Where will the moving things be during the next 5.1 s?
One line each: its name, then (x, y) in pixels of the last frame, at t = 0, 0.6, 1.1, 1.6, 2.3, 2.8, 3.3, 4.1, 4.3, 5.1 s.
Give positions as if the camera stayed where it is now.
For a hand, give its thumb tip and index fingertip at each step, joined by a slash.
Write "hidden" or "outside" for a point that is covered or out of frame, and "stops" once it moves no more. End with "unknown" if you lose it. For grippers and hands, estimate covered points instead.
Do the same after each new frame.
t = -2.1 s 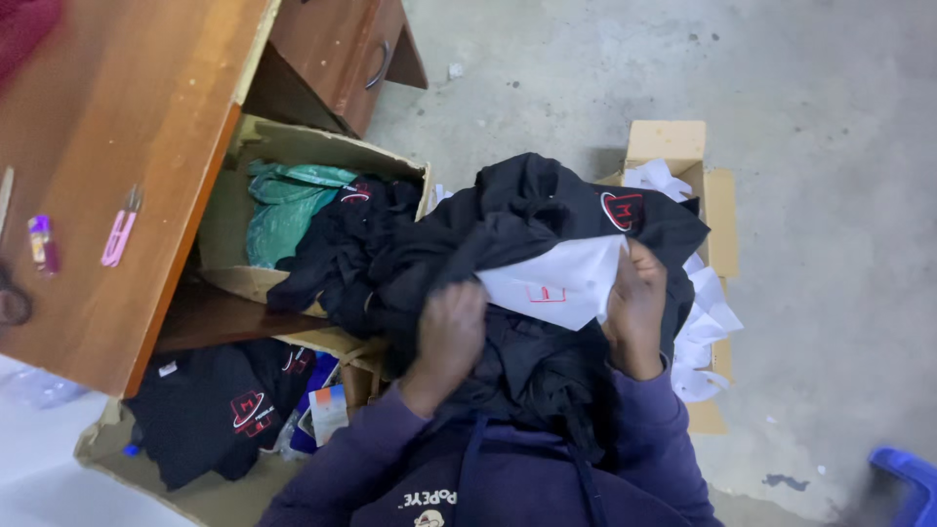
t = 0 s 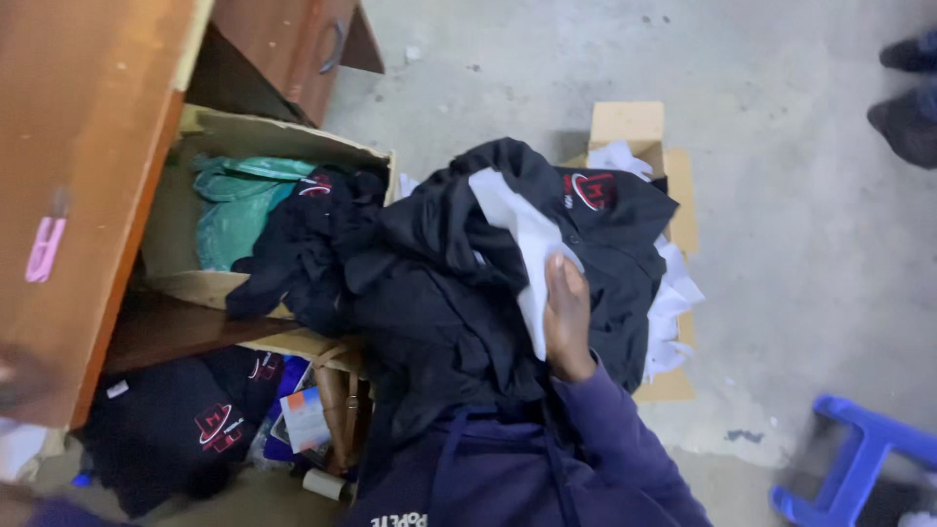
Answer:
large black-handled scissors: hidden (496, 380) (477, 391) (485, 394) (494, 375) (498, 364) (496, 334) (430, 370) (446, 370) (464, 371)
black shirt with red logo: (461, 234) (486, 234) (467, 241) (476, 234) (462, 236) (457, 236) (458, 237) (481, 243) stops
white embroidery backing sheet: (533, 246) (564, 229) (540, 216) (552, 223) (544, 239) (533, 254) (525, 261) (567, 290) (558, 299) (545, 333)
right hand: (558, 264)/(544, 280) (585, 246)/(564, 230) (563, 233)/(549, 254) (572, 245)/(563, 267) (564, 284)/(552, 292) (549, 304)/(541, 314) (534, 326)/(529, 332) (556, 306)/(558, 315) (537, 331)/(545, 348) (507, 372)/(510, 354)

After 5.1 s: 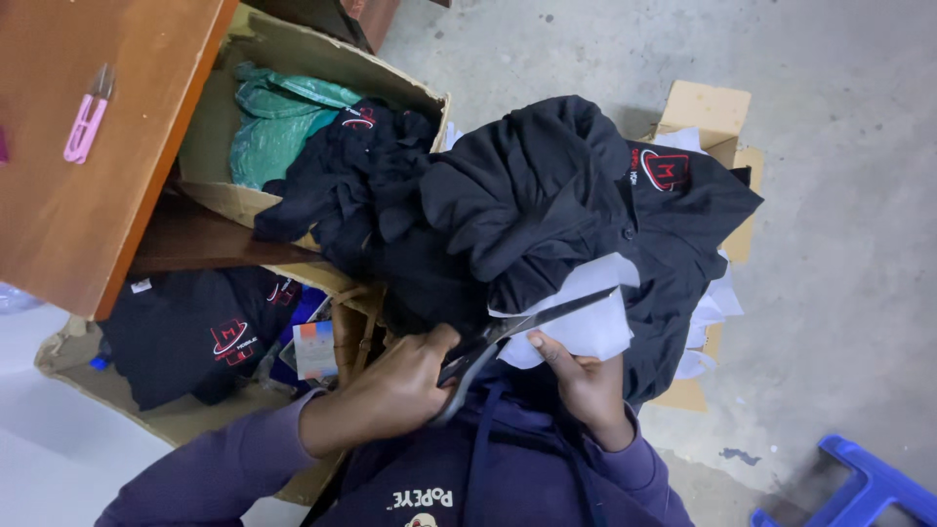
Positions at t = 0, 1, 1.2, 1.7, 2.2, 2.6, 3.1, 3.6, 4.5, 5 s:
large black-handled scissors: (493, 335) (471, 355) (471, 362) (480, 352) (477, 357) (473, 354) (448, 372) (449, 370) (458, 350) (425, 271)
black shirt with red logo: (527, 205) (537, 218) (542, 219) (526, 220) (508, 226) (525, 221) (535, 222) (500, 227) (499, 213) (501, 207)
white embroidery backing sheet: (586, 312) (640, 303) (646, 305) (604, 315) (570, 333) (594, 343) (609, 334) (541, 354) (494, 345) (526, 342)
left hand: (468, 386)/(455, 365) (416, 405)/(428, 363) (417, 410)/(431, 373) (424, 407)/(425, 379) (436, 413)/(430, 381) (408, 399)/(410, 383) (398, 427)/(409, 389) (407, 431)/(398, 411) (418, 417)/(405, 397) (420, 341)/(404, 310)
right hand: (536, 345)/(542, 327) (619, 327)/(615, 328) (621, 334)/(650, 354) (570, 356)/(572, 328) (536, 372)/(546, 374) (615, 329)/(589, 304) (603, 332)/(604, 308) (530, 360)/(527, 331) (493, 365)/(478, 355) (537, 339)/(523, 331)

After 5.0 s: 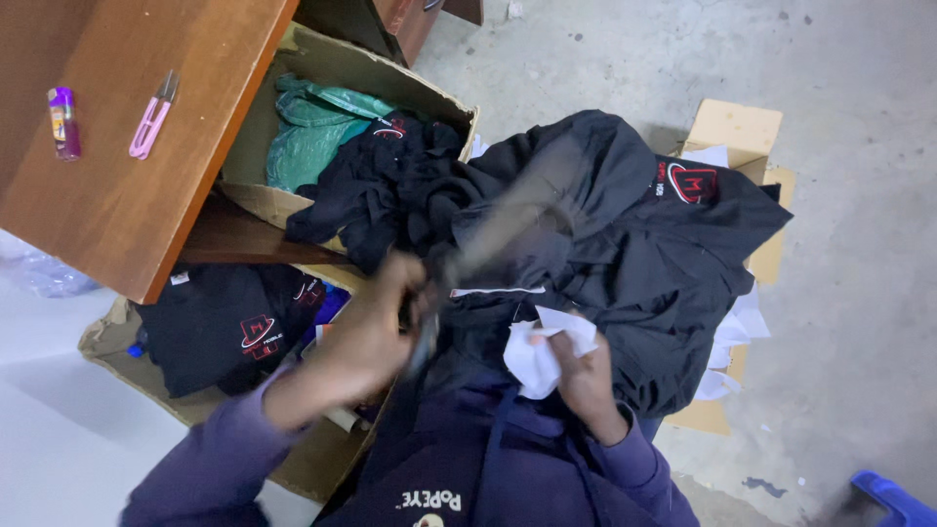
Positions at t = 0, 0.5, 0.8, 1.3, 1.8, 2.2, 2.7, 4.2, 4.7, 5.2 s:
large black-handled scissors: (451, 271) (483, 239) (526, 227) outside outside outside (440, 146) (303, 147) (228, 73) (360, 141)
black shirt with red logo: (527, 212) (561, 208) (526, 191) (246, 80) (191, 115) (264, 124) (398, 178) (461, 196) (439, 143) (357, 122)
white embroidery backing sheet: (545, 348) (571, 340) (561, 332) (564, 335) (665, 331) (695, 346) (484, 296) (503, 258) (559, 256) (690, 358)
left hand: (443, 337)/(428, 307) (515, 332)/(502, 299) (513, 265)/(496, 241) outside outside (132, 83)/(100, 44) (485, 243)/(476, 193) (318, 231)/(314, 209) (225, 92)/(271, 108) unknown
right hand: (555, 346)/(542, 337) (536, 315)/(537, 282) (536, 322)/(533, 267) (540, 317)/(529, 304) (664, 315)/(662, 299) (705, 315)/(694, 317) (464, 253)/(478, 192) (513, 234)/(485, 247) (573, 215)/(559, 202) (702, 330)/(685, 326)

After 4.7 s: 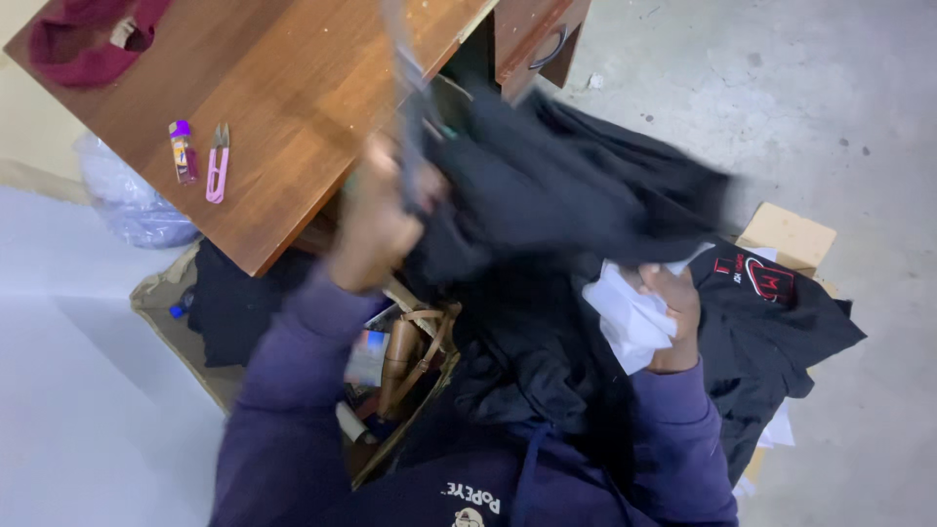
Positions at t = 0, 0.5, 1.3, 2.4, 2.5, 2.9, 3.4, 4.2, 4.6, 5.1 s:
large black-handled scissors: (410, 95) (492, 174) (587, 266) (592, 298) (592, 306) (608, 187) (564, 198) (517, 216) (557, 262) (522, 194)
black shirt with red logo: (556, 190) (517, 164) (426, 102) stops
black shirt with red logo: (549, 359) (549, 359) (549, 359) (666, 377) (667, 371) (729, 341) (658, 313) (636, 326) (654, 337) (672, 323)
white embroidery backing sheet: (630, 315) (744, 441) (778, 415) hidden hidden hidden hidden hidden hidden hidden
white embroidery backing sheet: hidden hidden hidden hidden hidden (605, 367) (582, 355) (600, 359) (629, 403) (610, 361)
right hand: (651, 280)/(642, 266) (762, 417)/(742, 409) (756, 405)/(779, 397) (586, 432)/(588, 431) (610, 417)/(604, 415) (694, 326)/(759, 292) (582, 362)/(605, 353) (687, 417)/(692, 379) (614, 375)/(609, 377) (624, 369)/(622, 365)

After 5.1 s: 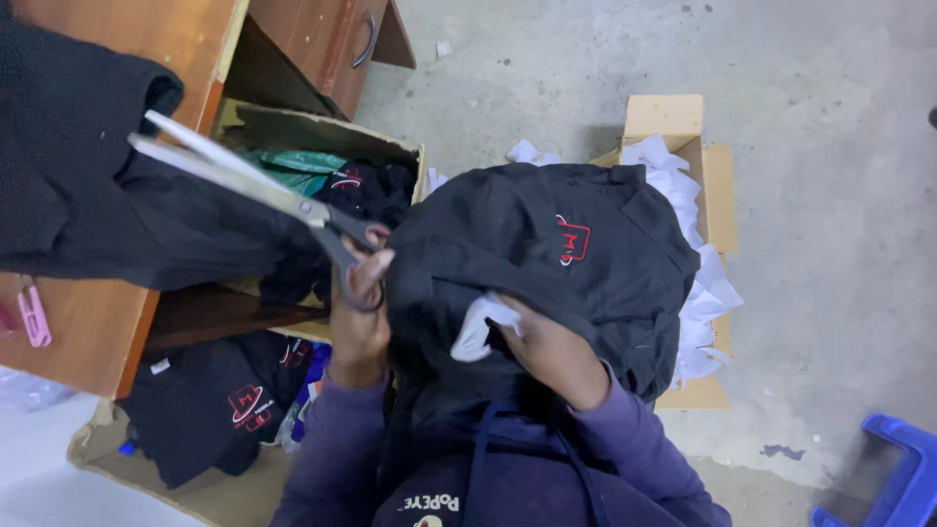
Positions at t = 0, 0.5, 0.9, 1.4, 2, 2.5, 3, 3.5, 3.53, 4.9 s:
large black-handled scissors: (310, 212) (468, 265) (426, 216) (377, 217) (354, 194) (497, 218) (501, 296) (500, 346) (505, 341) (518, 330)
black shirt with red logo: (490, 271) (488, 254) (512, 242) (523, 225) (503, 291) (486, 256) (489, 250) (492, 256) (495, 256) (478, 251)
white embroidery backing sheet: (482, 325) (534, 255) (538, 289) (531, 282) (532, 249) (545, 279) (575, 209) (579, 200) (580, 201) (561, 221)
left hand: (394, 266)/(386, 243) (491, 318)/(456, 295) (464, 281)/(444, 262) (481, 281)/(463, 243) (426, 260)/(414, 243) (525, 278)/(507, 242) (502, 366)/(494, 341) (485, 419)/(470, 403) (490, 417)/(475, 400) (518, 399)/(499, 374)
right hand: (496, 326)/(496, 323) (549, 261)/(552, 274) (611, 279)/(598, 260) (601, 327)/(611, 337) (551, 292)/(553, 296) (534, 287)/(532, 312) (581, 223)/(561, 237) (593, 204)/(578, 203) (595, 207)/(581, 215) (567, 264)/(556, 251)

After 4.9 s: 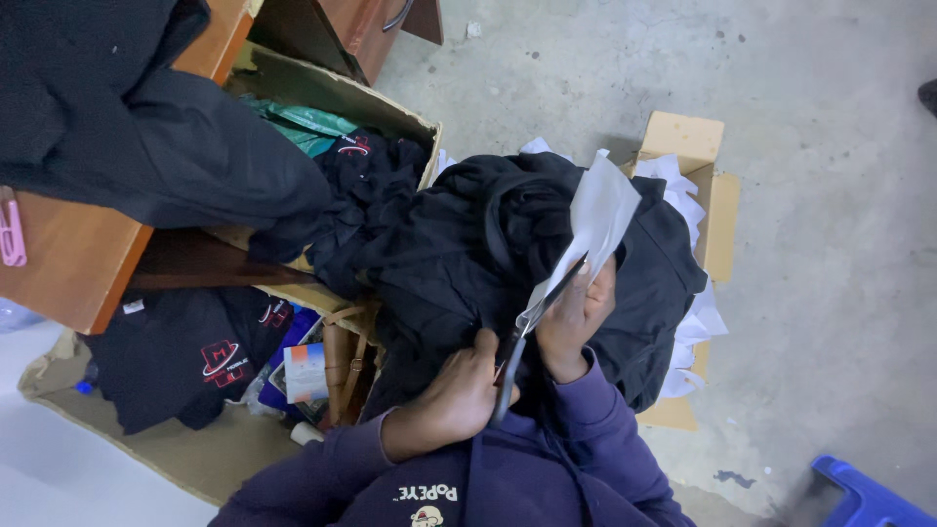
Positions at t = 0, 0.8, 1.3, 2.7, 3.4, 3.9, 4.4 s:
large black-handled scissors: (523, 328) (526, 302) (482, 319) (488, 332) (450, 358) (462, 350) (481, 348)
black shirt with red logo: (498, 242) (496, 241) (500, 242) (508, 239) (512, 252) (506, 249) (514, 254)
white embroidery backing sheet: (593, 227) (578, 257) (576, 286) (561, 321) (590, 330) (578, 304) (584, 344)
left hand: (511, 396)/(496, 368) (517, 356)/(499, 338) (418, 330)/(423, 324) (465, 383)/(448, 357) (377, 394)/(397, 372) (410, 403)/(413, 379) (418, 390)/(421, 363)
right hand: (592, 271)/(581, 256) (569, 294)/(556, 317) (575, 314)/(569, 277) (526, 350)/(529, 331) (578, 327)/(578, 341) (550, 337)/(539, 341) (603, 337)/(578, 317)

